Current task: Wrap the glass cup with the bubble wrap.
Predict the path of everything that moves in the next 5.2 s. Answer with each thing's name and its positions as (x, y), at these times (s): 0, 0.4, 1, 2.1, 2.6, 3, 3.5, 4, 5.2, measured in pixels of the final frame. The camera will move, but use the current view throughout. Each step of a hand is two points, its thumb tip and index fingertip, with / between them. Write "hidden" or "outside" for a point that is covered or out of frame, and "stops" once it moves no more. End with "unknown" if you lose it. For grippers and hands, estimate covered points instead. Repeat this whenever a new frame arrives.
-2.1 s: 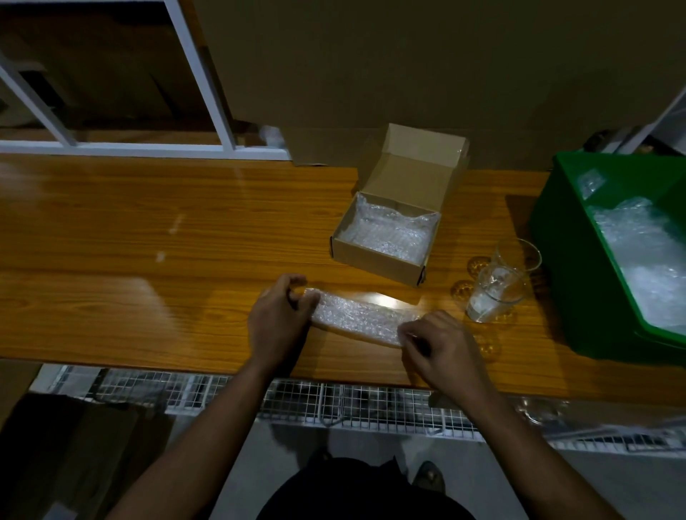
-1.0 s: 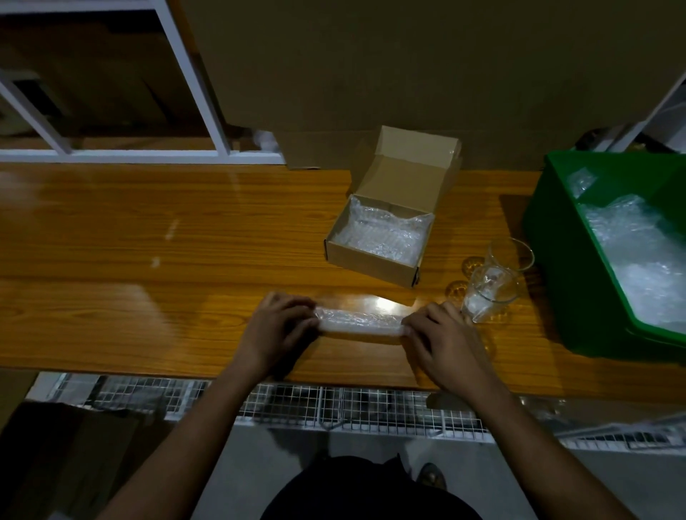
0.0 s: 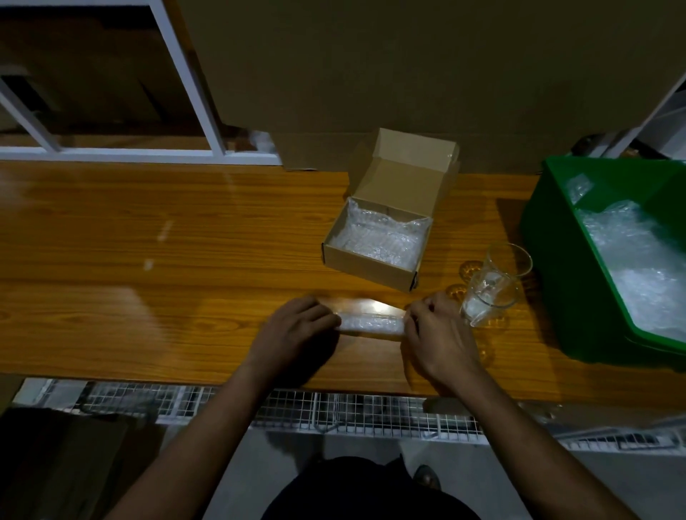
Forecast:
folded bubble wrap strip: (366, 324) (372, 321) (360, 304) (366, 312) (409, 314) (438, 308) (502, 250) (496, 273) (494, 280)
left hand: (334, 335)/(335, 326) (347, 328)/(340, 322) (347, 311)/(356, 322) (372, 310)/(367, 293) (395, 288)/(413, 295) (452, 311)/(445, 284) (485, 328)/(460, 275) (502, 319)/(467, 257) (488, 324)/(488, 272)
right hand: (410, 316)/(414, 321) (408, 313)/(415, 321) (362, 303)/(352, 302) (396, 293)/(388, 266) (429, 311)/(423, 290) (472, 298)/(459, 283) (520, 242)/(513, 227) (507, 257)/(508, 251) (523, 260)/(520, 236)

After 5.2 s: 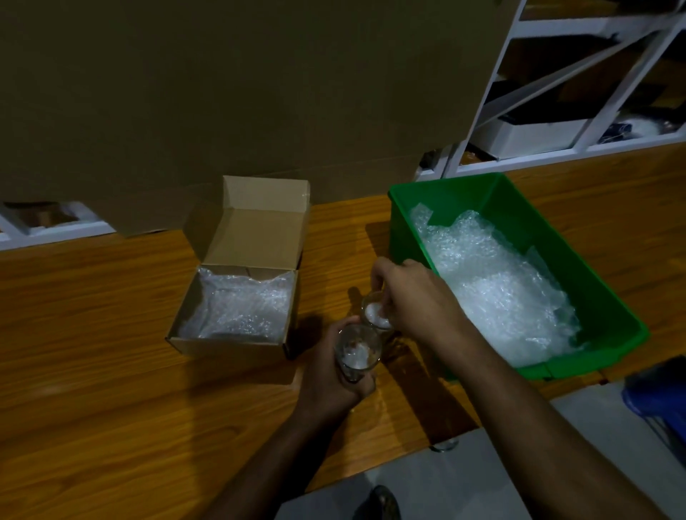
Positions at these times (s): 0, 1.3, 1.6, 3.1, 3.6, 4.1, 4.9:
clear glass cup: (357, 352) (341, 364) (336, 367) (272, 389) stops
clear glass cup: (377, 312) (380, 316) (382, 318) (352, 374) stops
folded bubble wrap strip: (376, 314) (380, 329) (384, 326) (354, 378) (357, 372) stops
bubble wrap sheet: hidden hidden hidden hidden (480, 285) (478, 282) (509, 284)
left hand: (371, 378)/(359, 321) (360, 382)/(347, 336) (353, 385)/(340, 337) (269, 409)/(242, 388) unknown
right hand: (386, 304)/(377, 280) (371, 360)/(390, 339) (373, 348)/(377, 325) (352, 388)/(354, 363) (505, 272)/(507, 259) (485, 271)/(481, 266) (516, 246)/(545, 233)

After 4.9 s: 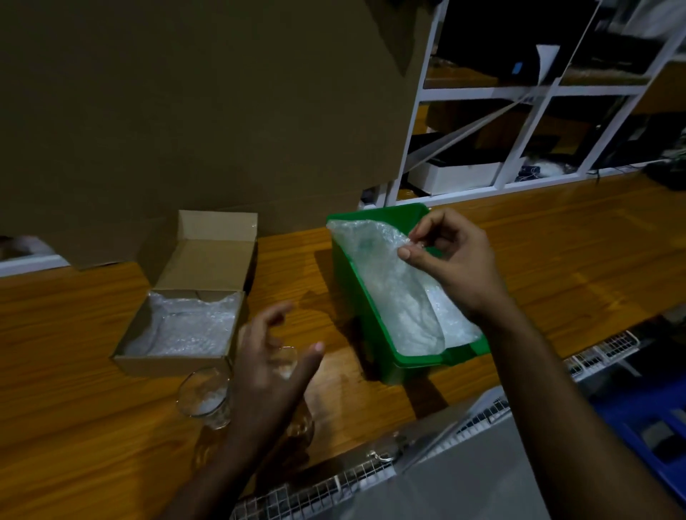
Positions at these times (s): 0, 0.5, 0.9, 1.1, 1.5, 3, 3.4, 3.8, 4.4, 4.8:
bubble wrap sheet: (390, 281) (303, 324) (237, 356) (268, 364) (277, 359) (285, 373) (294, 369) (286, 374) stops
bubble wrap sheet: hidden hidden hidden hidden hidden hidden (400, 294) (411, 284) (395, 263) (360, 263)
left hand: (323, 345)/(297, 304) (252, 282)/(267, 277) (212, 332)/(201, 295) (255, 387)/(259, 335) (263, 357)/(273, 332) (292, 380)/(289, 375) (293, 365)/(282, 355) (280, 346)/(274, 348) (358, 307)/(341, 265) (307, 256)/(317, 246)
right hand: (399, 253)/(418, 242) (328, 249)/(340, 237) (272, 328)/(258, 313) (296, 330)/(276, 330) (277, 349)/(284, 334) (339, 283)/(341, 285) (415, 302)/(417, 294) (422, 266)/(426, 264) (416, 242)/(439, 221) (388, 244)/(400, 219)

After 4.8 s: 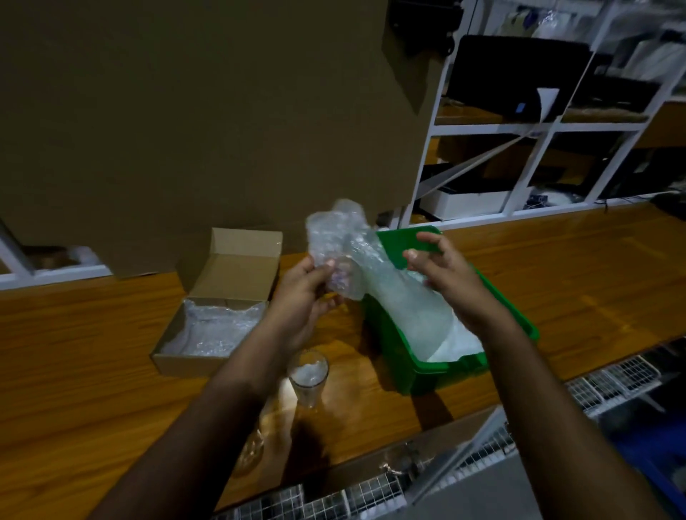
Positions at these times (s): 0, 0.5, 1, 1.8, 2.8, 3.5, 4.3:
clear glass cup: (228, 396) (228, 396) (228, 396) (228, 396) (238, 400) (239, 395) (289, 367)
bubble wrap sheet: (377, 273) (273, 317) (213, 349) (226, 389) (237, 383) (241, 386) (288, 361)
left hand: (331, 266)/(340, 257) (220, 301)/(227, 275) (196, 332)/(201, 327) (203, 400)/(210, 378) (237, 394)/(231, 380) (234, 397)/(228, 366) (297, 392)/(285, 365)
right hand: (403, 256)/(414, 236) (302, 300)/(285, 276) (232, 343)/(227, 316) (234, 389)/(237, 399) (235, 387)/(249, 394) (300, 337)/(290, 320) (325, 372)/(347, 312)

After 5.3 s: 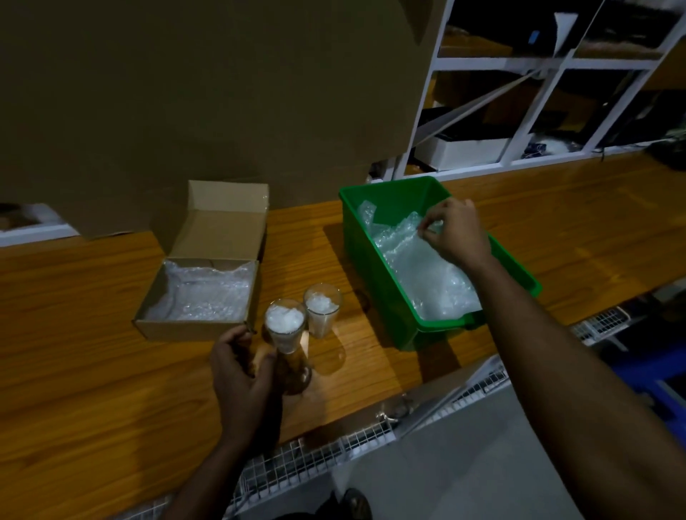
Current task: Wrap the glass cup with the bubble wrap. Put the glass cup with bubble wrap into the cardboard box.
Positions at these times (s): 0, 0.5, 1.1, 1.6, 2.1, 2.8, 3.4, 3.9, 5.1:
clear glass cup: (285, 325) (285, 325) (285, 325) (285, 325) (285, 325) (285, 325) (285, 325) (281, 327) (217, 316)
small cardboard box: (207, 270) (207, 270) (207, 270) (207, 270) (207, 270) (207, 270) (207, 270) (205, 276) (180, 303)
bubble wrap sheet: (284, 318) (284, 318) (284, 318) (284, 318) (284, 318) (284, 318) (284, 318) (281, 317) (209, 301)
bubble wrap sheet: (423, 263) (268, 254) (97, 376) (148, 376) (65, 401) (24, 442) (30, 434) (8, 442) (8, 442)
left hand: (273, 353)/(250, 328) (214, 329)/(223, 313) (83, 312)/(108, 322) (99, 367)/(105, 354) (26, 384)/(23, 375) outside (1, 393)/(6, 371) (169, 338)/(160, 309) (153, 395)/(147, 372)
right hand: (420, 229)/(420, 227) (291, 254)/(289, 251) (161, 360)/(157, 347) (177, 351)/(188, 331) (150, 350)/(118, 342) (155, 379)/(138, 386) (165, 387)/(149, 380) (273, 354)/(271, 340) (192, 313)/(214, 304)

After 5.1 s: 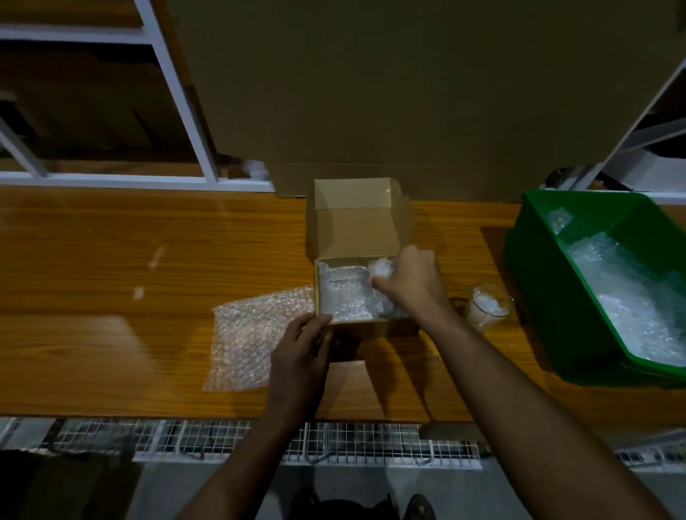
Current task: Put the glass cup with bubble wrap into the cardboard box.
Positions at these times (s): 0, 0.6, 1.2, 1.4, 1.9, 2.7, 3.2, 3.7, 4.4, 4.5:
clear glass cup: (488, 308) (488, 308) (489, 307) (483, 290) (345, 284) (350, 287) (342, 291) (335, 295) stops
bubble wrap sheet: (489, 305) (489, 305) (488, 303) (482, 287) (344, 273) (347, 276) (341, 282) (334, 288) stops
bubble wrap sheet: (257, 338) (257, 338) (257, 338) (257, 338) (257, 338) (257, 338) (257, 338) (267, 341) (217, 356) (209, 351)
left hand: (328, 338)/(328, 317) (328, 340)/(328, 318) (327, 339)/(326, 310) (327, 337)/(323, 307) (326, 336)/(323, 306) (327, 341)/(324, 309) (327, 337)/(325, 309) (236, 326)/(205, 306) (210, 333)/(203, 335) (204, 336)/(198, 336)
right hand: (370, 279)/(390, 276) (379, 282)/(392, 279) (460, 310)/(522, 283) (457, 293)/(514, 272) (328, 279)/(358, 257) (328, 280)/(354, 280) (329, 290)/(356, 282) (337, 275)/(339, 282) (270, 363)/(273, 339) (257, 349)/(268, 313)

